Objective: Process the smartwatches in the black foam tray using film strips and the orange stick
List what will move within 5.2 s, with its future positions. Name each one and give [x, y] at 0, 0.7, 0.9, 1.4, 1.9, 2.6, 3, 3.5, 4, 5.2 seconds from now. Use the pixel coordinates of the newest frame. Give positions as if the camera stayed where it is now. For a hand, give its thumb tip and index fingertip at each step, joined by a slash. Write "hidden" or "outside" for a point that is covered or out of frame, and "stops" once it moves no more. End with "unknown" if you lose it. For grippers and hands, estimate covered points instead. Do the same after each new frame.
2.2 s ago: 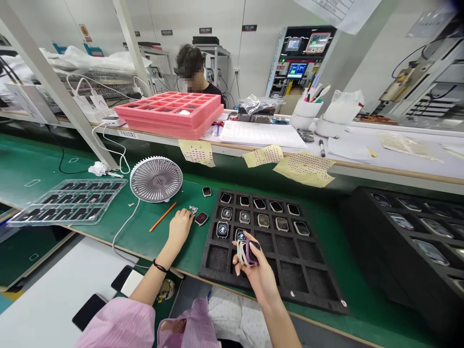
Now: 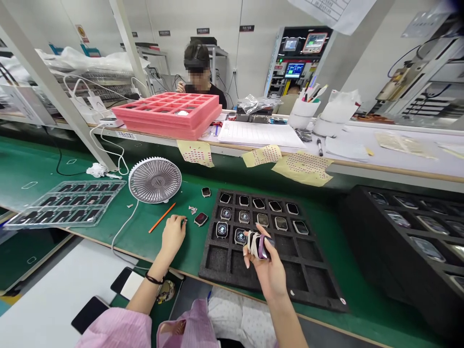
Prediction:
stack of silver smartwatches: [255, 246] [248, 249] [243, 251] [240, 261] [230, 270] [234, 261] [233, 260] [233, 261] [233, 261] [229, 276]
purple smartwatch: [265, 246] [257, 248] [252, 250] [246, 257] [237, 267] [243, 259] [241, 258] [242, 259] [242, 259] [238, 271]
small film strip: [184, 220] [207, 228] [233, 256] hidden hidden hidden hidden hidden hidden hidden
small film strip: hidden hidden hidden hidden hidden hidden [194, 211] [195, 210] [229, 242] hidden
left hand: [184, 221]/[186, 220] [204, 228]/[207, 228] [230, 253]/[233, 255] [233, 262]/[242, 272] [228, 273]/[227, 267] [195, 211]/[196, 210] [193, 213]/[192, 214] [198, 210]/[195, 211] [222, 238]/[221, 240] [237, 275]/[236, 255]
right hand: [265, 237]/[259, 223] [255, 238]/[244, 227] [250, 240]/[238, 230] [241, 245]/[229, 245] [232, 258]/[222, 253] [239, 251]/[232, 238] [238, 250]/[231, 238] [239, 251]/[231, 239] [240, 248]/[226, 243] [234, 260]/[218, 255]

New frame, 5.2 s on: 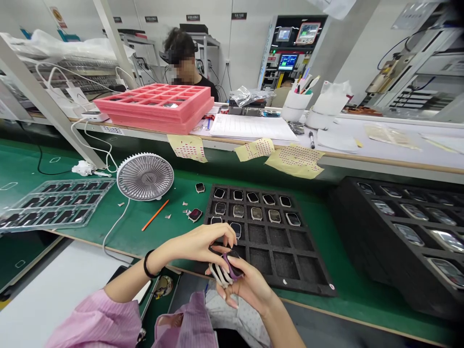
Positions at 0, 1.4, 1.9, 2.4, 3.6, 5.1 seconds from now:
stack of silver smartwatches: [223, 272] [245, 252] [248, 254] [257, 246] [253, 244] [265, 235]
purple smartwatch: [232, 266] [235, 253] [237, 256] [226, 237] [230, 241] hidden
left hand: [230, 270]/[229, 250] [248, 264]/[253, 241] [251, 267]/[258, 245] [239, 235]/[235, 223] [234, 239]/[239, 231] unknown
right hand: [228, 255]/[212, 251] [240, 255]/[237, 242] [241, 259]/[240, 246] [249, 246]/[247, 235] [244, 250]/[244, 237] [262, 254]/[255, 243]

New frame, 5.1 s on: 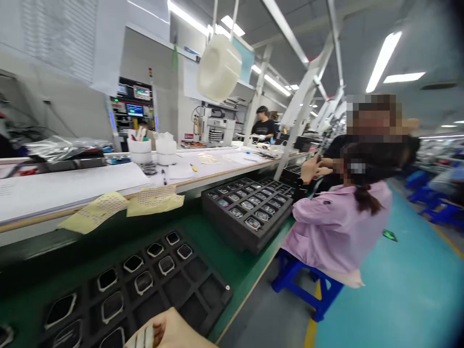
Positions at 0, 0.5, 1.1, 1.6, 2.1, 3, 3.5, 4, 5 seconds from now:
stack of silver smartwatches: [144, 338] [159, 317] [173, 297] [180, 287] [184, 287] hidden hidden hidden hidden
purple smartwatch: hidden hidden outside [156, 313] [155, 316] [152, 322] stops

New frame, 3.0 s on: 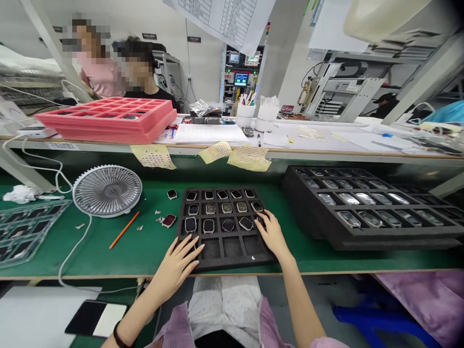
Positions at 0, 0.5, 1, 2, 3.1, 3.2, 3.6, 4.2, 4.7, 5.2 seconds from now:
smartwatch with dark reddish screen: [169, 220] [169, 220] [169, 220] hidden [166, 223] [166, 223] [166, 223] [181, 220] [184, 221] [186, 222]
left hand: [196, 261]/[204, 245] [195, 252]/[203, 240] [230, 178]/[228, 171] [237, 161]/[237, 165] [168, 229]/[169, 218] [166, 230]/[169, 219] [170, 232]/[170, 220] [186, 227]/[185, 213] [188, 230]/[189, 213] [190, 230]/[190, 213]
right hand: [257, 220]/[255, 213] [255, 224]/[254, 216] [256, 219]/[254, 204] [242, 159]/[236, 157] [199, 202]/[193, 203] [199, 204]/[191, 205] [196, 210]/[189, 210] [188, 216]/[182, 218] [189, 219]/[185, 222] [193, 219]/[188, 218]

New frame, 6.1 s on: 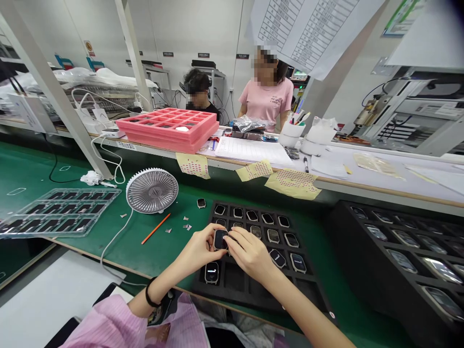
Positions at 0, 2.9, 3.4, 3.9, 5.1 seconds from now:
smartwatch with dark reddish screen: [220, 240] hidden hidden hidden [253, 282]
black and white pen: [306, 164] hidden hidden [284, 269] [290, 288]

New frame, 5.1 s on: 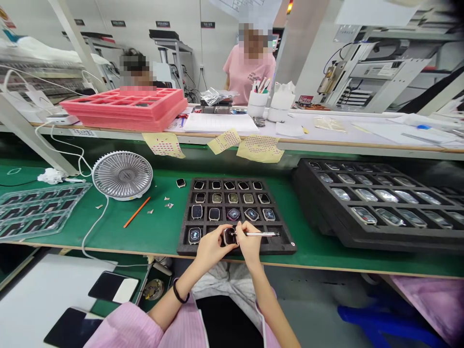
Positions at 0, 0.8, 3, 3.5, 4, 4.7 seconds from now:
smartwatch with dark reddish screen: [230, 237] [230, 237] [114, 109] hidden hidden hidden
black and white pen: [260, 234] [260, 234] hidden hidden hidden [267, 157]
left hand: [234, 244]/[231, 228] [234, 245]/[231, 228] [126, 109]/[121, 105] [140, 95]/[141, 99] [200, 140]/[202, 143] [232, 169]/[233, 165]

